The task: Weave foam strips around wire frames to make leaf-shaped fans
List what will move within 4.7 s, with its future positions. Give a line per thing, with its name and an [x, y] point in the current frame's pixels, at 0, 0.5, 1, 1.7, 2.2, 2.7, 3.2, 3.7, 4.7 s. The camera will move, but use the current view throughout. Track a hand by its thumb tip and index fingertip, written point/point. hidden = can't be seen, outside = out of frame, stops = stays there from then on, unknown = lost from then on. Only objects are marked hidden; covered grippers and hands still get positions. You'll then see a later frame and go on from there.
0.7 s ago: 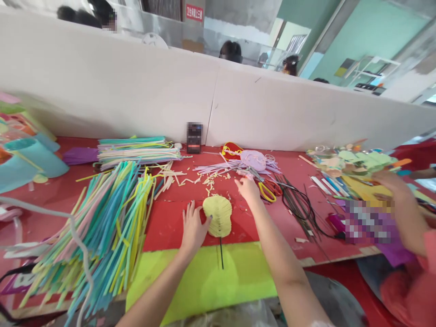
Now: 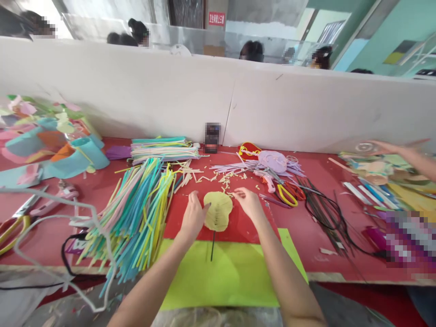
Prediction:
pale yellow woven leaf fan: [217, 211] [216, 209] [216, 209] [218, 210] [232, 172] [224, 200] stops
mint green fuzzy strip: hidden [193, 155] [204, 142] [298, 143] [266, 143] [259, 144] [260, 135] [256, 146] [248, 144]
left hand: [209, 202]/[202, 193] [215, 209]/[210, 194] [214, 208]/[209, 193] [211, 200]/[208, 195] [230, 159]/[226, 157] [221, 176]/[219, 171] [232, 170]/[231, 173] [224, 163]/[221, 168] [223, 169]/[221, 173]
right hand: [235, 193]/[235, 192] [203, 159]/[203, 157] [209, 140]/[210, 137] [255, 166]/[255, 168] [253, 147]/[251, 154] [247, 150]/[244, 155] [241, 158]/[239, 162] [237, 154]/[234, 158] [232, 154]/[228, 159]

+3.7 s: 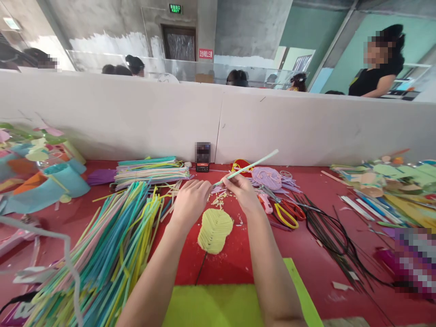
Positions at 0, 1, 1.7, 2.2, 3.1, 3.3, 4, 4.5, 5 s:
mint green fuzzy strip: [244, 169] [237, 166] [235, 168] [238, 169] [240, 171] [243, 171] [239, 170] [240, 175] [260, 171]
left hand: [211, 188]/[209, 193] [212, 195]/[210, 198] [213, 195]/[211, 201] [211, 200]/[209, 205] [207, 193]/[210, 197] [211, 194]/[212, 198] [207, 191]/[209, 199] [203, 190]/[204, 197] [206, 207]/[199, 213]
right hand: [224, 179]/[222, 183] [220, 177]/[217, 183] [222, 179]/[218, 184] [223, 177]/[223, 183] [232, 173]/[228, 175] [233, 174]/[230, 176] [229, 174]/[225, 177] [236, 171]/[233, 174] [260, 168]/[255, 169]

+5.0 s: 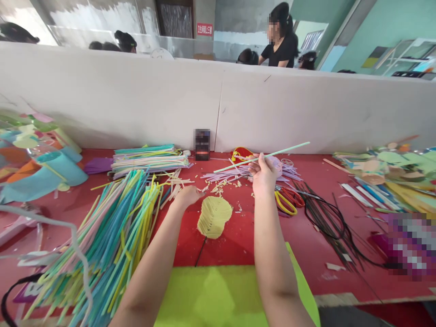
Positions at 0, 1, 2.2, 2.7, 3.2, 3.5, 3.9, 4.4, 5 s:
pale yellow woven leaf fan: [214, 217] [223, 194] [220, 181] [212, 185] [213, 185] [212, 177] [214, 177] [208, 170] [211, 174]
mint green fuzzy strip: [262, 157] [239, 159] [238, 160] [250, 160] [262, 159] [239, 178] [259, 161] [266, 179] [257, 155]
left hand: [205, 195]/[198, 200] [214, 180]/[210, 178] [213, 176]/[220, 180] [211, 186]/[211, 182] [212, 188]/[212, 184] [211, 182]/[211, 174] [209, 179]/[211, 174] [188, 166]/[206, 164] [202, 169]/[211, 167]
right hand: [261, 154]/[256, 156] [236, 158]/[232, 163] [235, 159]/[232, 166] unknown

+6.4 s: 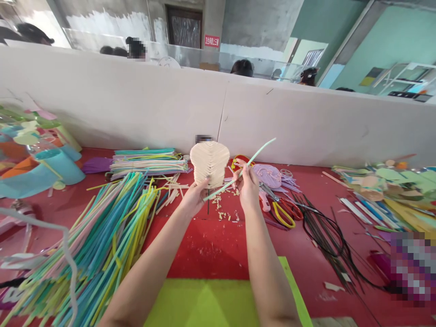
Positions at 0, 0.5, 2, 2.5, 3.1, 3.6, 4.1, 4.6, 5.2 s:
pale yellow woven leaf fan: [209, 164] [202, 168] [195, 191] [194, 191] [194, 191] [199, 193] [203, 195] [207, 196] [202, 191]
mint green fuzzy strip: [241, 170] [255, 173] [249, 210] [249, 206] [246, 203] [239, 201] [245, 201] [253, 197] [247, 202]
left hand: [210, 180]/[212, 176] [206, 185]/[207, 178] [202, 210]/[203, 201] [201, 211]/[200, 202] [198, 209]/[199, 202] [203, 213]/[205, 205] [202, 211]/[207, 206] [205, 213]/[207, 210] [201, 211]/[203, 207]
right hand: [245, 166]/[238, 163] [247, 176]/[240, 172] [220, 208]/[218, 206] [220, 209]/[221, 205] [216, 211]/[219, 209] [212, 212]/[214, 209] [214, 212]/[216, 211] [217, 211]/[218, 209] [216, 211]/[220, 209]

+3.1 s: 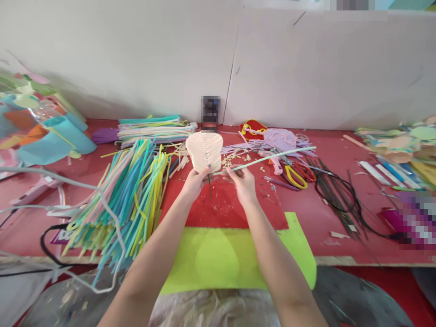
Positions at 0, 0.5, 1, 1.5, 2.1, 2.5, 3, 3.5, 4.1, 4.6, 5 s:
pale yellow woven leaf fan: [205, 152] [211, 153] [215, 155] [219, 156] [214, 151] [216, 153] [218, 154] [218, 154] [221, 155] [218, 154] [216, 153]
mint green fuzzy strip: [261, 160] [254, 159] [261, 158] [270, 154] [262, 159] [268, 158] [268, 160] [262, 155] [267, 151] [270, 162] [274, 167]
left hand: [210, 168]/[211, 163] [216, 172]/[217, 166] [216, 169]/[219, 166] [218, 172]/[219, 170] [214, 170]/[216, 168] [217, 171]/[217, 170] [220, 175]/[219, 174] [221, 176]/[219, 175] [221, 178]/[221, 176] [219, 175]/[218, 173] [219, 175]/[218, 172]

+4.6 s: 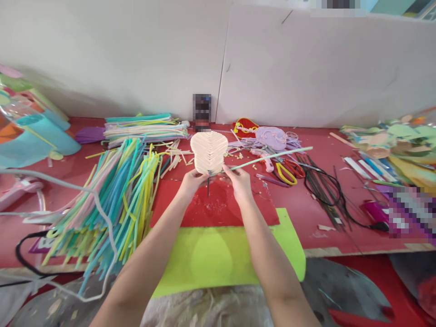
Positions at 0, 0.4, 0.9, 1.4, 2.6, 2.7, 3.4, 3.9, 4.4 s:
pale yellow woven leaf fan: [209, 153] [207, 152] [206, 151] [206, 151] [205, 153] [205, 152] [206, 153] [215, 160] [218, 162]
mint green fuzzy strip: [261, 160] [264, 164] [257, 168] [263, 170] [258, 167] [259, 167] [260, 166] [254, 151] [244, 151]
left hand: [211, 174]/[210, 172] [211, 173]/[210, 171] [210, 173]/[210, 171] [212, 174]/[211, 170] [211, 175]/[210, 172] [212, 175]/[211, 172] [213, 176]/[211, 174] [216, 184]/[215, 182] [215, 186]/[214, 185]
right hand: [225, 166]/[225, 166] [219, 170]/[219, 168] [220, 169]/[221, 166] [221, 169]/[221, 167] [221, 169]/[222, 167] [221, 169]/[222, 167] [226, 169]/[225, 170] [230, 167]/[230, 172] [228, 169]/[230, 174]

